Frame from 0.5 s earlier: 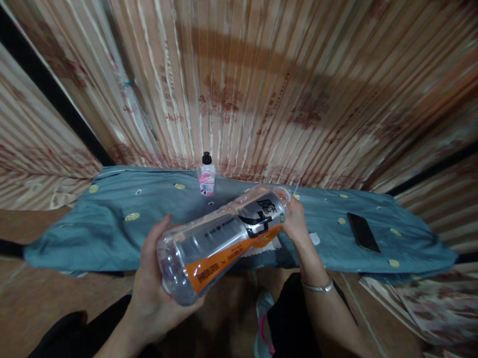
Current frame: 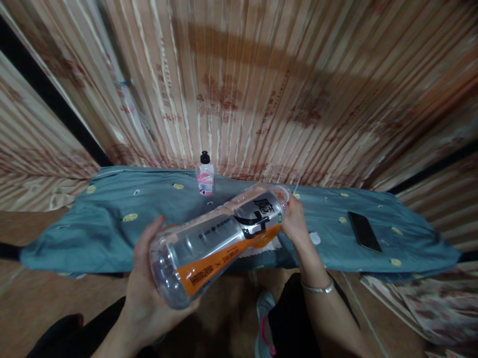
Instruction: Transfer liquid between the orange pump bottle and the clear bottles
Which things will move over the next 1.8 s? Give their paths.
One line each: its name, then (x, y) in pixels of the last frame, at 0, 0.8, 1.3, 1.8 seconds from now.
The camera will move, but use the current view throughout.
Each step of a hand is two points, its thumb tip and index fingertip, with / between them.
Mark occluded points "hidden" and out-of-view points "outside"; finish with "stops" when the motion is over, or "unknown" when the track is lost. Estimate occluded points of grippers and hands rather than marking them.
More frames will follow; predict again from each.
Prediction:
left hand: (196, 279)/(153, 218) (196, 271)/(166, 217) (199, 272)/(170, 216) (195, 270)/(165, 217)

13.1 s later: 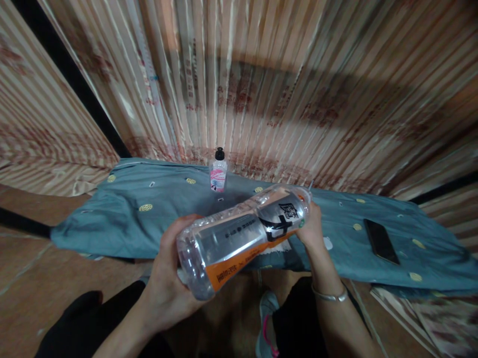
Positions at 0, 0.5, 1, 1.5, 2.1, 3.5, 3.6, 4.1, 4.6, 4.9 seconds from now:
left hand: (218, 278)/(188, 219) (222, 278)/(188, 220) (221, 277)/(187, 219) (225, 278)/(190, 219) (222, 282)/(185, 220) (222, 280)/(187, 218) (224, 280)/(187, 218) (223, 282)/(185, 220) (227, 281)/(188, 218) (227, 283)/(187, 216)

